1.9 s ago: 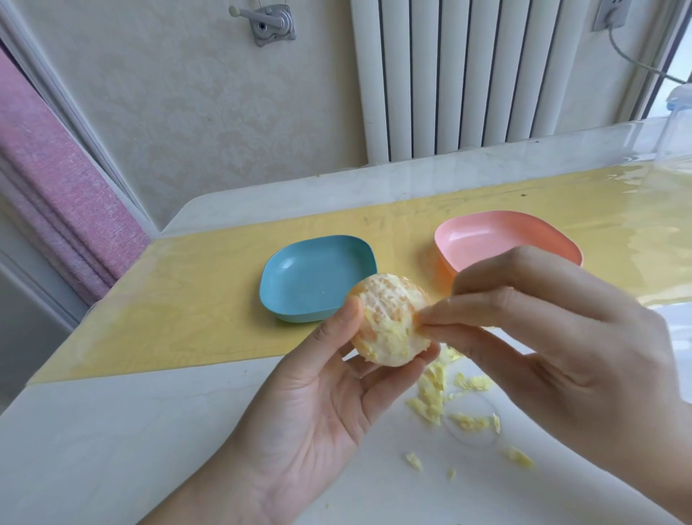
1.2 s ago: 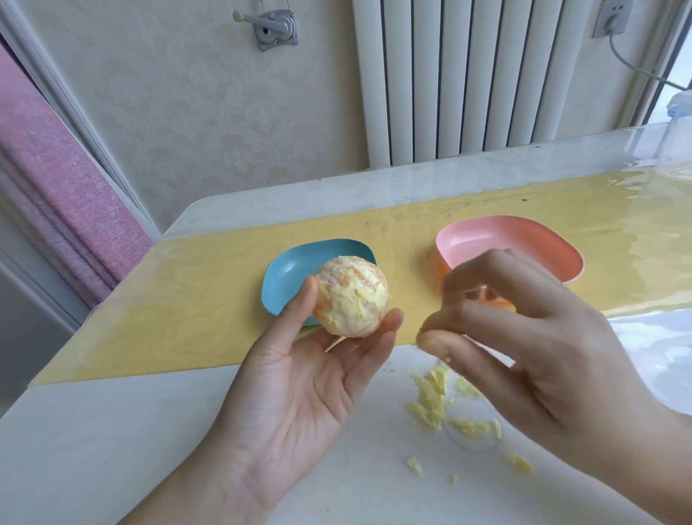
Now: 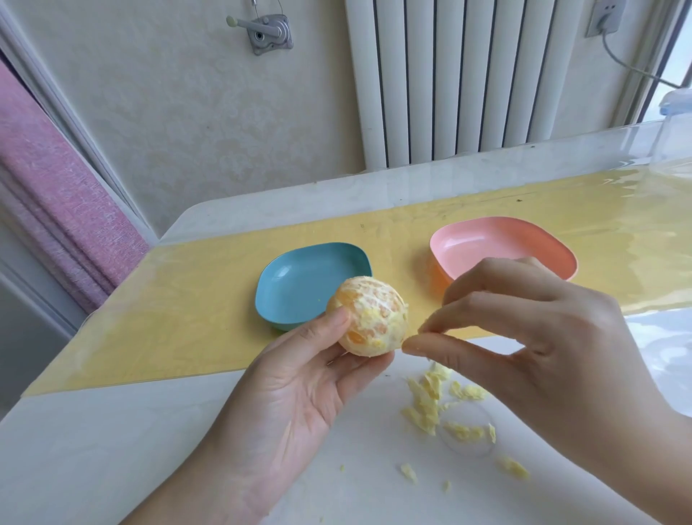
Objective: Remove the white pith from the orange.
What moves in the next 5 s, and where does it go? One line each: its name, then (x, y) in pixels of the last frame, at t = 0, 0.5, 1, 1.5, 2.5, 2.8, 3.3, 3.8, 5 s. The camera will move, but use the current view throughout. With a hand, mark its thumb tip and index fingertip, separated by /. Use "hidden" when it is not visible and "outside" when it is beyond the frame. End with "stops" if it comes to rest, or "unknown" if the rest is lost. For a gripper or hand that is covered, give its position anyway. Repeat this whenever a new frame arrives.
peeled orange: (369, 316) (370, 319) hidden hidden hidden (379, 352) (384, 354) (378, 337) (373, 333)
left hand: (358, 314)/(382, 296) (404, 361)/(383, 286) unknown
right hand: (417, 336)/(426, 337) (413, 340)/(408, 321) unknown

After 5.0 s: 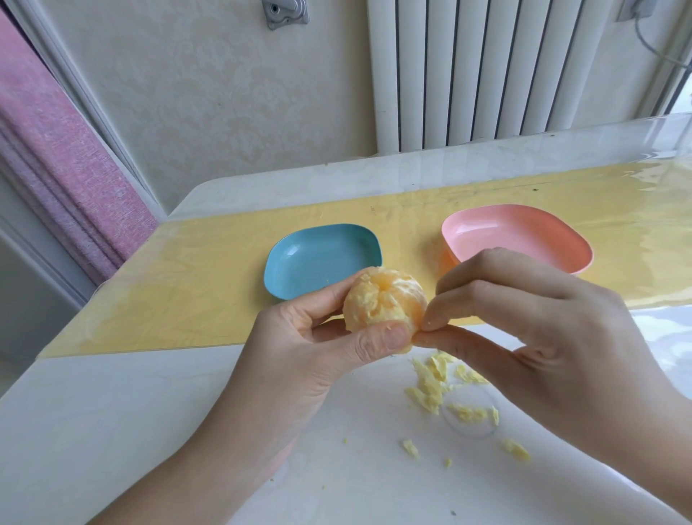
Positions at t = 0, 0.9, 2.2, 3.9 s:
peeled orange: (385, 308) (382, 309) (375, 297) hidden
left hand: (412, 336)/(408, 277) (409, 326)/(408, 291) (371, 281)/(392, 279) unknown
right hand: (419, 322)/(427, 321) (431, 311)/(426, 310) (445, 302)/(450, 303) unknown

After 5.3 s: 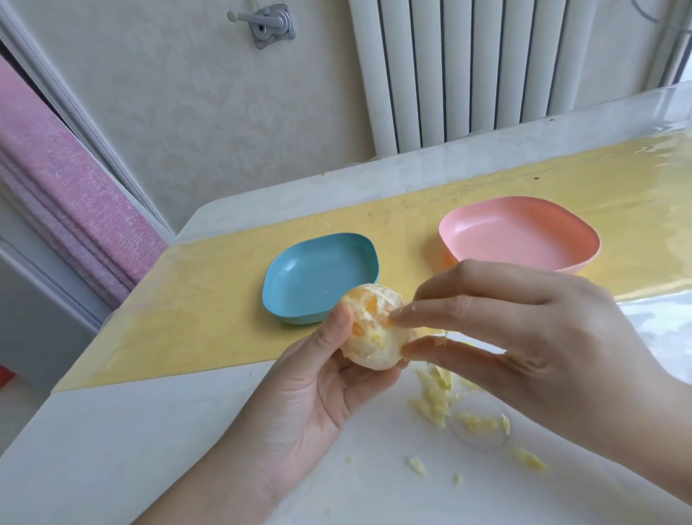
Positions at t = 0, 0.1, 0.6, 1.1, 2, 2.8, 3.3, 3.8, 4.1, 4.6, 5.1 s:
peeled orange: (375, 326) (373, 328) (375, 337) (366, 329) (368, 330) (375, 331) (380, 336) (356, 316) (346, 309) (360, 316) (373, 325)
left hand: (354, 315)/(396, 303) (356, 313)/(393, 302) (359, 318)/(400, 313) (349, 313)/(390, 307) (345, 312)/(393, 307) (354, 315)/(399, 306) (359, 317)/(408, 323) (325, 297)/(399, 318) (317, 290)/(396, 307) (326, 294)/(395, 306) (355, 303)/(395, 303)
right hand: (407, 337)/(400, 315) (409, 337)/(408, 320) (414, 339)/(414, 331) (414, 328)/(401, 313) (418, 326)/(419, 318) (421, 326)/(407, 305) (409, 312)/(407, 311) (307, 358)/(314, 356) (442, 288)/(423, 291) (438, 311)/(407, 319) (423, 327)/(423, 318)

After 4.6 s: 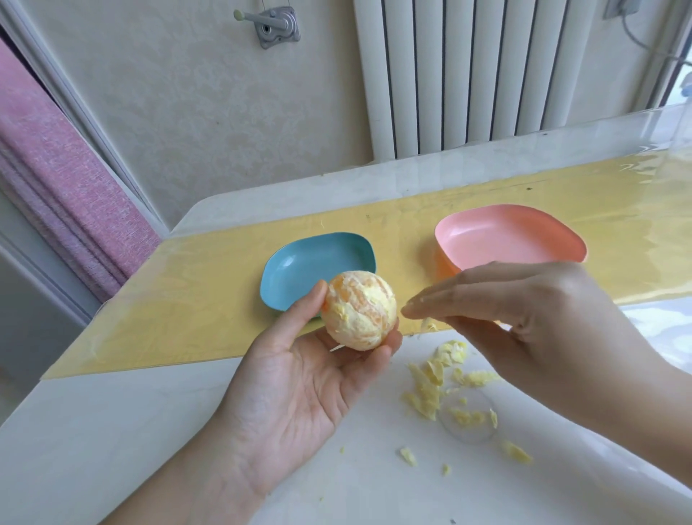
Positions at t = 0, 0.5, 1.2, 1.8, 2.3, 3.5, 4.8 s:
peeled orange: (359, 310) (371, 318) (377, 321) (375, 317) (374, 324) (347, 297) (368, 307)
left hand: (327, 286)/(392, 302) (356, 295)/(392, 299) (367, 304)/(396, 303) (363, 304)/(391, 297) (357, 300)/(395, 304) (321, 276)/(395, 299) (355, 301)/(394, 289)
right hand: (433, 308)/(404, 314) (419, 321)/(419, 314) (412, 323)/(413, 311) (414, 317)/(417, 316) (417, 317)/(412, 314) (428, 340)/(433, 338) (410, 318)/(408, 314)

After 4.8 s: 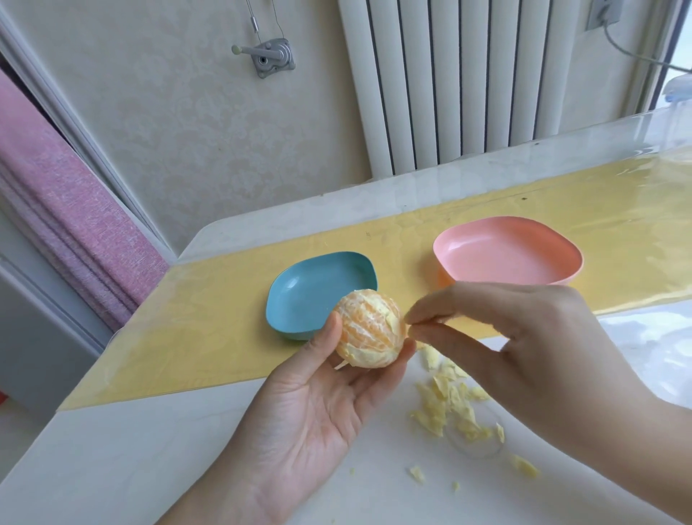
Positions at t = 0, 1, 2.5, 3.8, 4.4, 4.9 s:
peeled orange: (369, 328) (365, 334) (351, 325) (357, 328) (362, 328) (365, 329)
left hand: (354, 325)/(394, 308) (374, 348)/(388, 311) (334, 321)/(380, 298) (347, 329)/(380, 307) (354, 336)/(379, 311) (354, 329)/(381, 310)
right hand: (410, 337)/(408, 333) (407, 333)/(415, 344) (396, 326)/(377, 285) (397, 331)/(407, 318) (394, 316)/(386, 308) (402, 312)/(397, 311)

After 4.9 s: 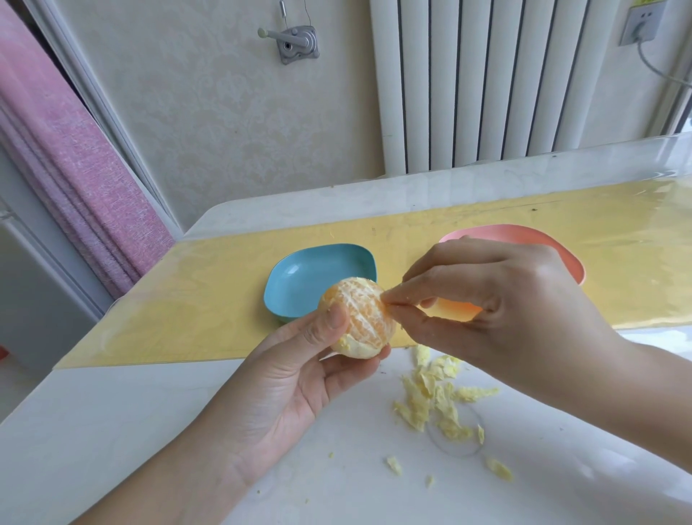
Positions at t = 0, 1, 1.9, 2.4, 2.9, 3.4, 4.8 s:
peeled orange: (357, 317) (357, 316) (357, 319) (352, 313) (357, 315) (339, 299) (359, 318)
left hand: (345, 315)/(376, 302) (347, 315)/(382, 294) (360, 327)/(378, 303) (367, 340)/(364, 287) (364, 337)/(373, 292) (355, 343)/(345, 260) (378, 373)/(373, 279)
right hand: (396, 306)/(391, 304) (391, 328)/(386, 306) (398, 312)/(395, 312) (397, 317)/(398, 319) (403, 308)/(401, 313) (393, 315)/(418, 314) (395, 324)/(397, 322)

